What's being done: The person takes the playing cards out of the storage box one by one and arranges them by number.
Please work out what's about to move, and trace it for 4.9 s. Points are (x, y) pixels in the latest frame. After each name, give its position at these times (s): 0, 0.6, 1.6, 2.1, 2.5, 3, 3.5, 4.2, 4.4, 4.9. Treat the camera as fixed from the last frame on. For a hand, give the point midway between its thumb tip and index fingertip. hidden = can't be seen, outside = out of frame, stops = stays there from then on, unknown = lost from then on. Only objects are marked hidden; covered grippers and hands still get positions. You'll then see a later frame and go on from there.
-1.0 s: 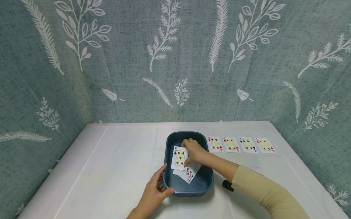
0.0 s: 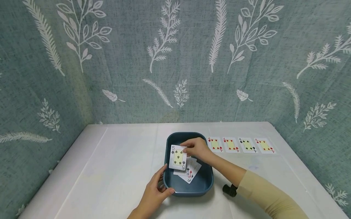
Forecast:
five of spades playing card: (178, 158) (183, 160) (206, 159) (222, 160) (226, 162) (222, 165) stops
right hand: (177, 148) (180, 147) (203, 146) (218, 148) (221, 151) (218, 154) (217, 156) (216, 158) (216, 158) (215, 152)

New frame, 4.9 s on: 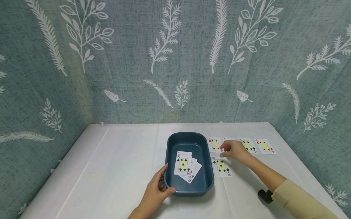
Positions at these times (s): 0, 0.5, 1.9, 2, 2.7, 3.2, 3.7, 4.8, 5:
five of clubs playing card: (183, 165) (183, 165) (183, 165) (183, 165) (184, 165) (182, 166) (179, 166) (189, 159) (193, 158)
right hand: (216, 152) (209, 143) (179, 155) (178, 156) (180, 162) (180, 159) (177, 156) (187, 149) (192, 148)

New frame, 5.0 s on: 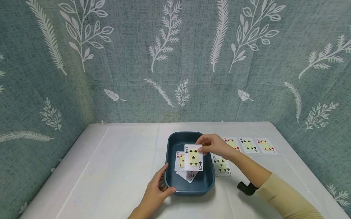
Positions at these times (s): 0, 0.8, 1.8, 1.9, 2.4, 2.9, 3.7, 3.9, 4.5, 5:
five of clubs playing card: (194, 158) (213, 159) (238, 166) stops
right hand: (192, 148) (211, 149) (234, 155) (235, 155) (235, 157) (236, 158) (236, 158) (237, 158) (230, 150) (220, 143)

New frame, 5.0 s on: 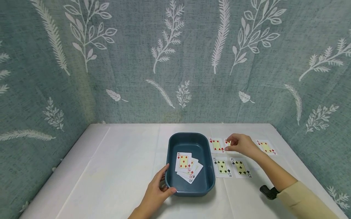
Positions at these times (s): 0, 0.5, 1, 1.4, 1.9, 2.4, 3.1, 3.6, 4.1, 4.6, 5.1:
five of diamonds playing card: (184, 162) (184, 162) (184, 162) (184, 162) (184, 162) (184, 162) (182, 158) (181, 153) (186, 151) (199, 148) (212, 149)
right hand: (221, 144) (209, 141) (195, 145) (188, 149) (180, 151) (179, 156) (179, 152) (176, 147) (181, 144) (194, 142) (207, 142)

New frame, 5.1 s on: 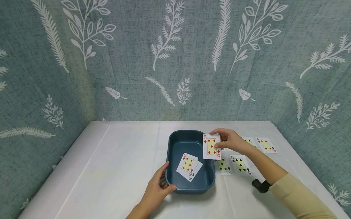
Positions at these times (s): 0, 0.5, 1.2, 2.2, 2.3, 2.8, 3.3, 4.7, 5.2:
five of diamonds playing card: (212, 147) (225, 148) (241, 151) (262, 159) (262, 161) (262, 163) stops
right hand: (207, 140) (220, 141) (236, 144) (255, 152) (255, 153) (254, 156) (253, 158) (248, 156) (238, 152)

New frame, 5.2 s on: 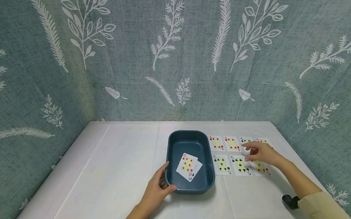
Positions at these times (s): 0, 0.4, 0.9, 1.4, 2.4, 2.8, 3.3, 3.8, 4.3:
right hand: (238, 152) (230, 150) (222, 148) (210, 148) (187, 155) (183, 157) (183, 160) (181, 162) (179, 159)

